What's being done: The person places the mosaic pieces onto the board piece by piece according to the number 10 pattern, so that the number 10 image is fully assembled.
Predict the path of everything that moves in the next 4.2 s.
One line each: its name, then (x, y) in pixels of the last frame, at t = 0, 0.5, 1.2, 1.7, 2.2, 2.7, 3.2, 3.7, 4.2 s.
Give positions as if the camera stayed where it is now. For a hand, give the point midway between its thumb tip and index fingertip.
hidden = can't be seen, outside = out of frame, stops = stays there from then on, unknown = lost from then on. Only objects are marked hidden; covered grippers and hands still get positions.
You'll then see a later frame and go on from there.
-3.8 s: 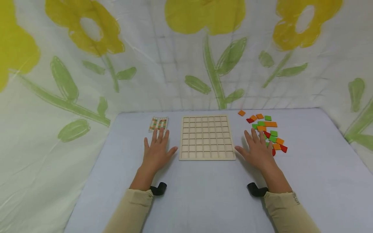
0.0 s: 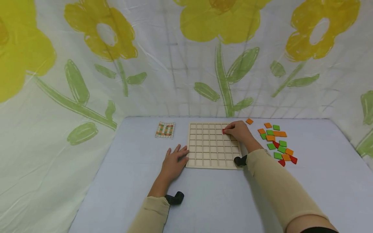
orange square tile: (249, 121) (249, 121) (249, 122) (247, 123) (246, 125) (232, 122) (221, 128) (219, 132) (219, 132)
right hand: (222, 131) (222, 130) (246, 123) (244, 124) (244, 126) (229, 123) (218, 128) (216, 132) (216, 132)

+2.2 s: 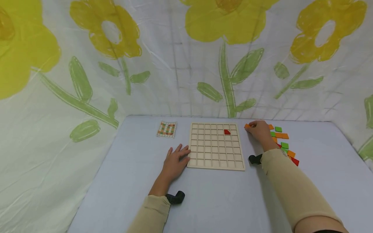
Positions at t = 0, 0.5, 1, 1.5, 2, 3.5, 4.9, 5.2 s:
orange square tile: (248, 126) (234, 123) (223, 129) (221, 132) stops
right hand: (246, 127) (231, 123) (220, 129) (218, 132) (218, 132) (275, 128) (276, 132) (270, 128)

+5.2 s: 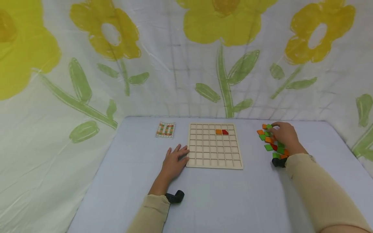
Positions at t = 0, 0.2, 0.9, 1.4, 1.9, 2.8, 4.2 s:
green square tile: (269, 127) (247, 125) (224, 140) stops
orange square tile: (261, 132) (261, 132) (261, 132) (261, 132) (261, 132) hidden (245, 133)
right hand: (266, 127) (246, 126) (223, 140) (223, 137) (223, 138) (243, 130) (242, 133)

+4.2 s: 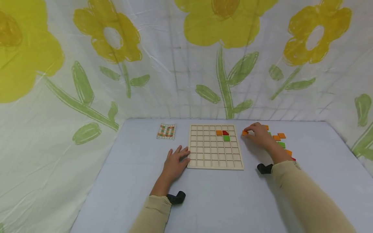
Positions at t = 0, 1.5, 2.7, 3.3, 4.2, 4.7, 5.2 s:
orange square tile: (245, 133) (227, 144) stops
green square tile: (269, 148) (269, 148) hidden (269, 147) (262, 150) (249, 146) (230, 150)
right hand: (242, 134) (224, 145) (263, 144) (267, 148) (260, 150) (247, 148) (228, 151)

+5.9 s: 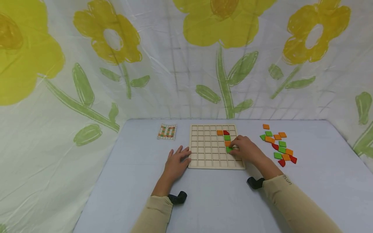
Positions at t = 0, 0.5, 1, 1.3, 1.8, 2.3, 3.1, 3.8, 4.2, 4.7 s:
red quarter-circle tile: (275, 147) (275, 147) (275, 147) (275, 147) (274, 148) (273, 148) (261, 152) (234, 155) (230, 156) (230, 155)
right hand: (227, 152) (226, 152) (240, 146) (260, 146) (265, 150) (267, 149) (256, 153) (233, 153) (228, 155) (226, 156)

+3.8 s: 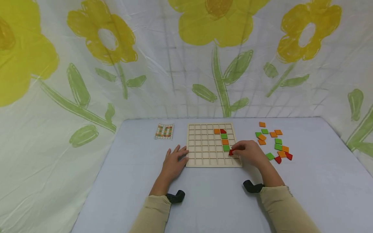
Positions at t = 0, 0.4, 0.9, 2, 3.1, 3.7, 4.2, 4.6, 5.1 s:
orange square tile: (262, 138) (262, 138) (262, 138) (262, 138) (253, 148) (230, 149) (221, 155) stops
right hand: (230, 151) (225, 153) (223, 154) (256, 142) (251, 148) (228, 150) (218, 156) stops

